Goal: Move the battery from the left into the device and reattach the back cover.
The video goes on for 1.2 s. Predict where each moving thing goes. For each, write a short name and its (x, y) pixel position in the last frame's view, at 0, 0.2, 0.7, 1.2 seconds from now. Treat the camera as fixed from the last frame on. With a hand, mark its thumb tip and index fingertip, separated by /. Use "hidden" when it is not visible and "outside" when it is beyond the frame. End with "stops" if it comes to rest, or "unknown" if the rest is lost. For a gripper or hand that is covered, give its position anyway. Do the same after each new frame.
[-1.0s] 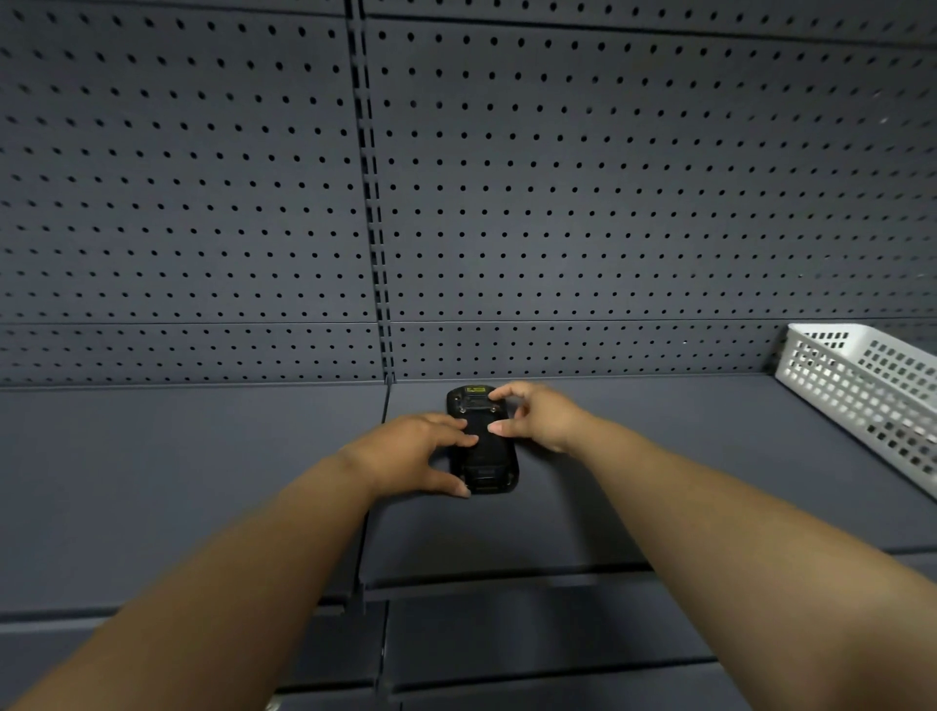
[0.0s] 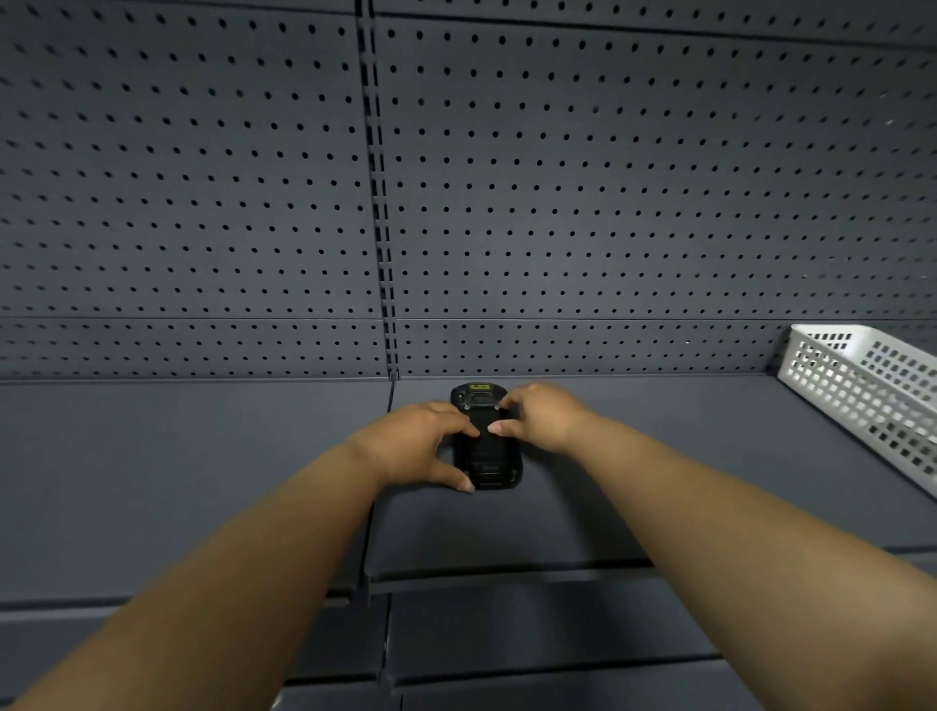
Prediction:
left hand: (472, 485)/(478, 424) (471, 487)/(470, 394) (470, 485)/(470, 399) (467, 487)/(464, 403)

